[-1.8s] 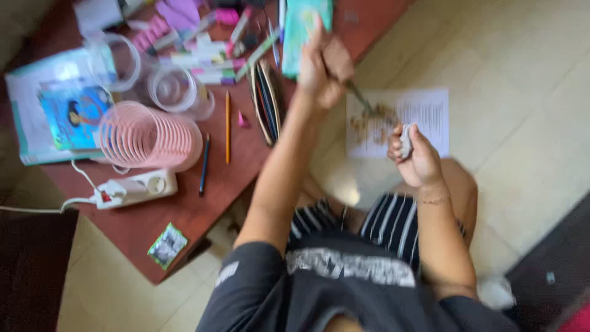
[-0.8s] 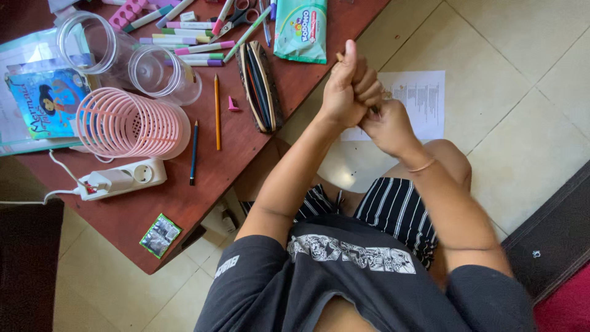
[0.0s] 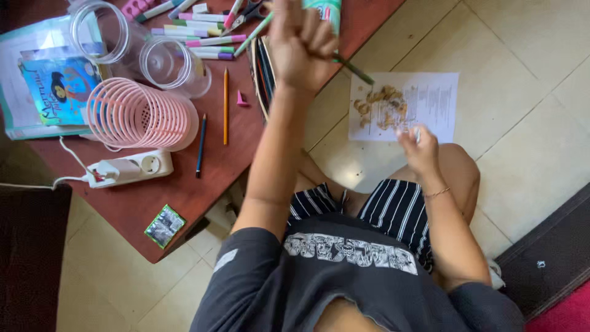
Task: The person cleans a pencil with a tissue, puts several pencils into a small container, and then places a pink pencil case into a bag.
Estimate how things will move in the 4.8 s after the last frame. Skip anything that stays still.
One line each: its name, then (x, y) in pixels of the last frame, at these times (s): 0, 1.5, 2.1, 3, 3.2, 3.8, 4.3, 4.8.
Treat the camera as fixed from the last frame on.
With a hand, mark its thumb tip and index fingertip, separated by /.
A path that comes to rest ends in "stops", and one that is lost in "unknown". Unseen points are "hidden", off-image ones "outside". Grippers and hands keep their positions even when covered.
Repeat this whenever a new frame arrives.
dark green pencil: (337, 58) (366, 93) (363, 86) (369, 95) (340, 83) (354, 98) (343, 93) (347, 94)
crumpled white tissue: (415, 136) hidden hidden (377, 134) (381, 129) (393, 111) (382, 117) (373, 123)
left hand: (279, 2)/(292, 34) (338, 50)/(348, 87) (332, 52)/(348, 74) (350, 51)/(353, 88) (285, 26)/(299, 61) (333, 50)/(333, 80) (329, 54)/(327, 82) (325, 58)/(336, 87)
right hand: (399, 133)/(409, 141) (372, 98)/(375, 101) (390, 94)/(392, 103) (379, 132)/(396, 140) (399, 133)/(405, 142) (384, 108)/(377, 99) (356, 118)/(370, 124) (362, 126)/(375, 132)

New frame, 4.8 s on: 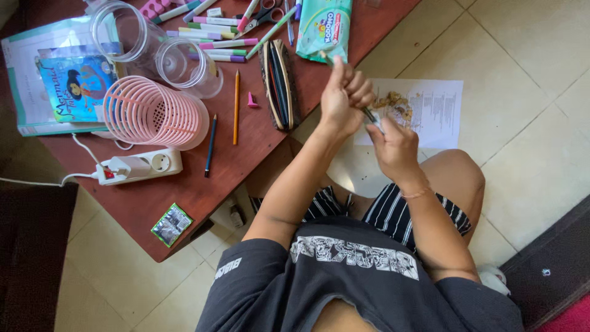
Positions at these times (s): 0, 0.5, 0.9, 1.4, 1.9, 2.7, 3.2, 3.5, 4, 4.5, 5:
dark green pencil: (353, 93) (350, 92) (345, 92) (356, 100) (350, 98) (341, 95) (340, 93) (343, 96) (350, 99) (357, 102) (348, 105)
crumpled white tissue: (378, 123) (375, 106) (379, 126) (383, 147) (411, 104) (370, 121) (406, 126) (381, 131) (373, 128) (382, 135) (411, 129)
left hand: (333, 56)/(342, 86) (332, 62)/(347, 90) (322, 61)/(339, 91) (322, 47)/(329, 83) (317, 52)/(330, 89) (317, 61)/(331, 92) (298, 52)/(317, 84) (316, 58)/(332, 92) (328, 61)/(338, 98) (339, 64)/(347, 100) (311, 55)/(325, 92)
right hand: (367, 126)/(379, 132) (377, 115)/(382, 94) (373, 107)/(372, 108) (388, 140)/(399, 159) (400, 107)/(410, 96) (360, 122)/(372, 124) (400, 126)/(402, 131) (374, 133)/(384, 131) (362, 125)/(377, 131) (370, 132)/(382, 141) (409, 127)/(414, 128)

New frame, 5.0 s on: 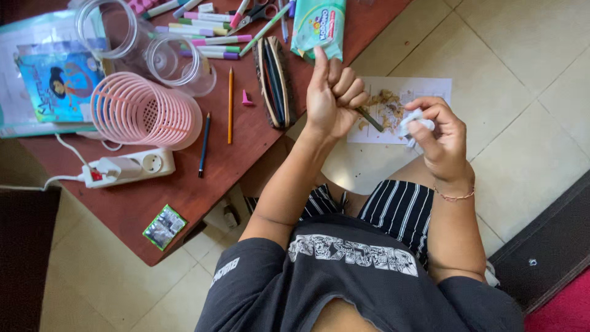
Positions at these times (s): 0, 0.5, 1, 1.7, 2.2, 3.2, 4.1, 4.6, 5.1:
dark green pencil: (352, 101) (346, 98) (338, 103) (353, 97) (369, 105) (354, 98) (348, 94) stops
crumpled white tissue: (415, 126) (376, 135) (380, 134) (387, 131) hidden hidden (403, 145) (369, 118) (370, 122)
left hand: (316, 49)/(330, 87) (327, 57)/(337, 93) (307, 60)/(323, 92) (339, 61)/(346, 97) (357, 60)/(357, 98) (328, 68)/(341, 95) (321, 45)/(331, 81) (327, 54)/(337, 89) (337, 56)/(343, 90)
right hand: (413, 124)/(417, 125) (377, 142)/(377, 133) (372, 141)/(373, 140) (374, 127)/(381, 120) (371, 136)/(374, 150) (371, 114)/(376, 120) (417, 130)/(393, 133) (361, 118)/(370, 130) (361, 122)/(375, 132)

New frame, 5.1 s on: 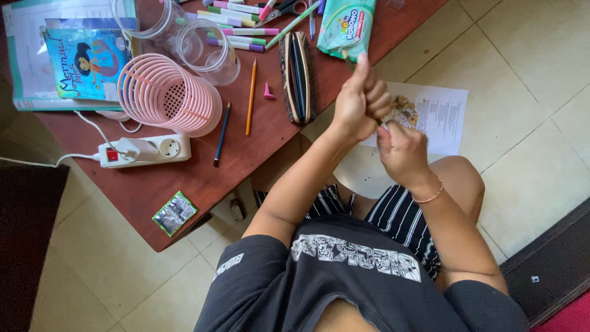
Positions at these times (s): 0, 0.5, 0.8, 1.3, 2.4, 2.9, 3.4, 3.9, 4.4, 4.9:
dark green pencil: (369, 99) (370, 101) (352, 95) (370, 95) (362, 102) (348, 111) (322, 100) (317, 118) (320, 111) (303, 97)
crumpled white tissue: (385, 127) (398, 147) (431, 159) (387, 126) (385, 156) (373, 167) (351, 160) (365, 126) (331, 120) (365, 161)
left hand: (360, 58)/(362, 93) (354, 58)/(358, 91) (315, 50)/(325, 81) (360, 66)/(365, 86) (348, 75)/(361, 80) (318, 100)/(331, 107) (308, 108)/(316, 100) (307, 107)/(315, 112) (323, 104)/(330, 115) (291, 84)/(301, 93)
right hand: (376, 127)/(389, 138) (399, 129)/(400, 152) (437, 142)/(430, 163) (381, 126)/(384, 131) (383, 135)/(372, 142) (368, 142)/(363, 158) (344, 133)/(340, 150) (369, 121)/(363, 104) (326, 123)/(334, 124) (365, 153)/(366, 163)

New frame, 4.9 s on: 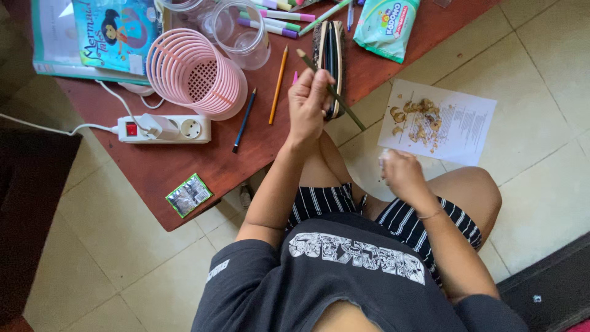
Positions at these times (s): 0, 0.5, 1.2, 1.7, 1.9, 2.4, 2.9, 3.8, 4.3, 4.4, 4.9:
dark green pencil: (332, 90) (355, 107) (347, 111) (353, 99) (340, 93) (333, 63) hidden hidden hidden hidden hidden
crumpled white tissue: (383, 163) (391, 150) (377, 163) (364, 139) (359, 130) (352, 101) (376, 103) (407, 100) (384, 130) (378, 132) (347, 163)
orange pencil: (278, 86) (278, 86) (278, 86) (278, 86) (278, 86) (278, 86) (279, 75) (387, 116) (380, 124) (369, 128) (321, 85)
left hand: (322, 76)/(330, 87) (343, 86)/(352, 96) (340, 90)/(348, 103) (328, 86)/(310, 74) (323, 85)/(312, 80) (320, 86)/(309, 81) (280, 94)/(273, 93) (369, 128)/(369, 147) (367, 119)/(374, 107) (373, 120)/(379, 114) (325, 63)/(324, 66)
right hand: (384, 155)/(384, 165) (388, 141)/(379, 139) (370, 151)/(359, 155) (352, 133)/(350, 143) (341, 126)/(342, 138) (331, 90)/(345, 105) (376, 107)/(374, 92) (402, 92)/(395, 97) (376, 123)/(369, 129) (366, 126)/(360, 129) (338, 159)/(338, 169)

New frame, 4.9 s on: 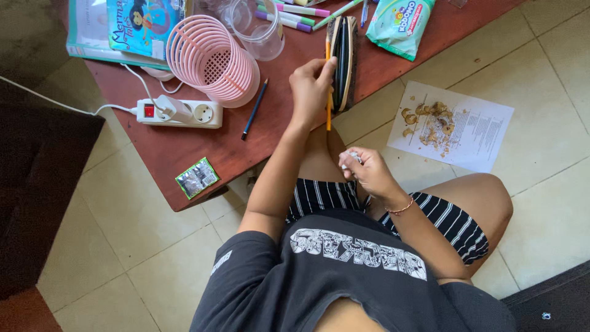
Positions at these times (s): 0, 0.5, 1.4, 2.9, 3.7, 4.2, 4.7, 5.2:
crumpled white tissue: (351, 160) (381, 152) (392, 109) outside outside outside outside outside
orange pencil: (329, 83) (341, 78) (336, 72) stops
left hand: (333, 61)/(332, 64) (352, 53)/(338, 44) (297, 90)/(289, 75) (343, 35)/(324, 5) (341, 30)/(323, 1) (345, 29)/(319, 1) (343, 35)/(322, 8) (344, 35)/(315, 13)
right hand: (342, 156)/(342, 166) (374, 146)/(371, 154) (398, 108)/(405, 96) outside unknown

